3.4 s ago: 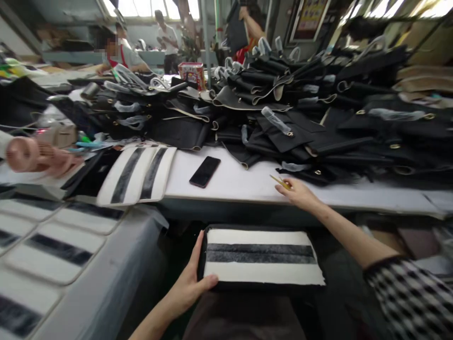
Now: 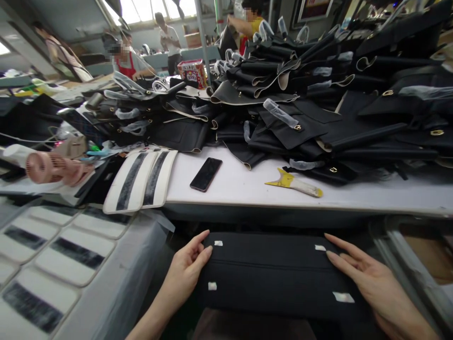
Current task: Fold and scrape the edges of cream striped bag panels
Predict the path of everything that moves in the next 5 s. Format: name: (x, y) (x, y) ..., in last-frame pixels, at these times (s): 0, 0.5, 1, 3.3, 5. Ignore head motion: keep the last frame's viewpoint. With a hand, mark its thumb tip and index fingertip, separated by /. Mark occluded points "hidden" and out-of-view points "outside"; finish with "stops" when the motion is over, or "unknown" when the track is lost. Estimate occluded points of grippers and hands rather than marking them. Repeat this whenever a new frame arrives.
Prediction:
black bag panel with four studs: (273, 274) (270, 269) (271, 271) (262, 269) (260, 272)
left hand: (211, 245)/(210, 232) (208, 245)/(209, 234) (209, 245)/(208, 235) (213, 253)/(204, 237) (207, 261)/(195, 275)

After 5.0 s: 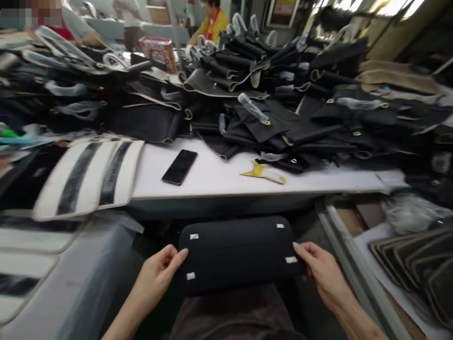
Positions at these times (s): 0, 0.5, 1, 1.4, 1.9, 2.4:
black bag panel with four studs: (239, 252) (234, 249) (240, 252) (234, 258) (228, 262) (234, 252)
right hand: (295, 244)/(299, 257) (296, 242)/(301, 256) (275, 253)/(277, 223) (213, 266)/(217, 230) (188, 263)/(194, 228) (211, 252)/(210, 223)

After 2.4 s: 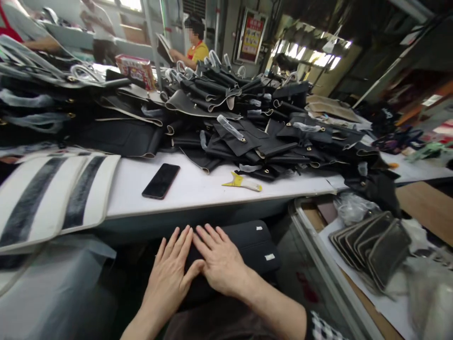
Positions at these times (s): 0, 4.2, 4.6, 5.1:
black bag panel with four studs: (219, 257) outside outside outside
right hand: (197, 261)/(196, 232) outside outside outside

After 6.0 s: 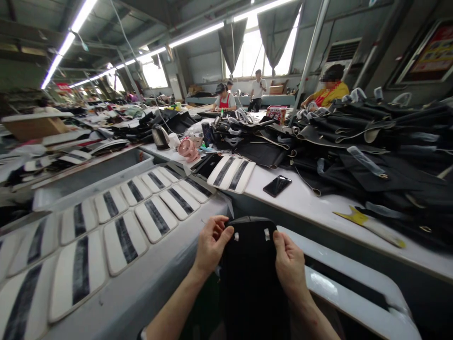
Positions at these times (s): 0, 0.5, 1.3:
black bag panel with four studs: (253, 281) (238, 288) (222, 277)
left hand: (232, 227)/(230, 222) (254, 232)/(252, 232) (210, 253)/(210, 232)
right hand: (275, 232)/(274, 248) (261, 251)/(259, 262) (247, 251)/(243, 244)

